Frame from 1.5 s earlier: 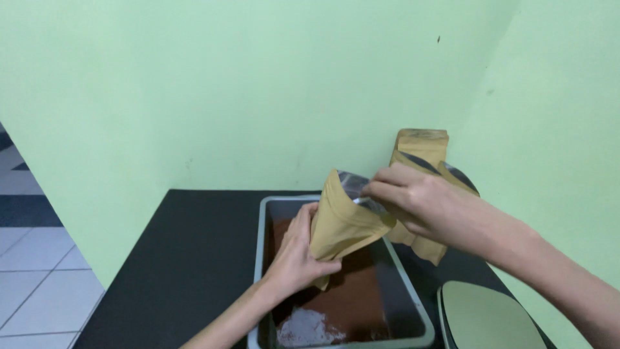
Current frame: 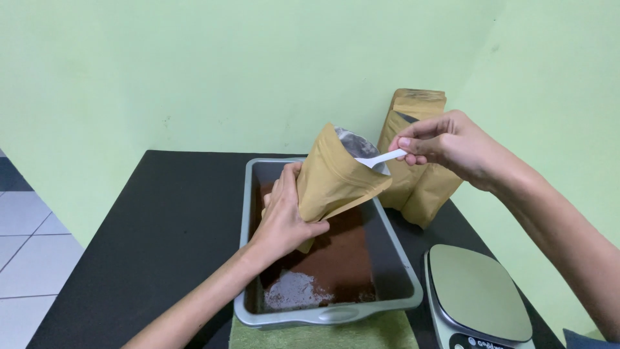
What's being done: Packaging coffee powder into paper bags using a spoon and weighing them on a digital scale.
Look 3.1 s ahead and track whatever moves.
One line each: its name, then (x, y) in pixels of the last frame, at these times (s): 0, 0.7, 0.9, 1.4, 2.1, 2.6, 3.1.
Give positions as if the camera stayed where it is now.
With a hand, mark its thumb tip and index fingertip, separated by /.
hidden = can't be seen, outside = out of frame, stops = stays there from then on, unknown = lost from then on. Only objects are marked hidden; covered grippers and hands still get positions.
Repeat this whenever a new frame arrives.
open brown paper pouch: (332, 184) (293, 162) (294, 163) (303, 161) (333, 183) (327, 176) (323, 179)
white plastic spoon: (380, 159) (414, 174) (394, 218) (368, 229) (370, 187) (372, 151) (376, 139)
left hand: (322, 227)/(309, 171) (313, 195)/(272, 159) (312, 199)/(270, 155) (314, 200)/(274, 153) (324, 226)/(309, 170) (320, 221)/(301, 169) (319, 222)/(297, 171)
right hand: (401, 145)/(390, 148) (451, 171)/(439, 168) (425, 206)/(417, 206) (400, 247)/(384, 233) (359, 169)/(355, 173) (384, 138)/(374, 140) (408, 125)/(401, 125)

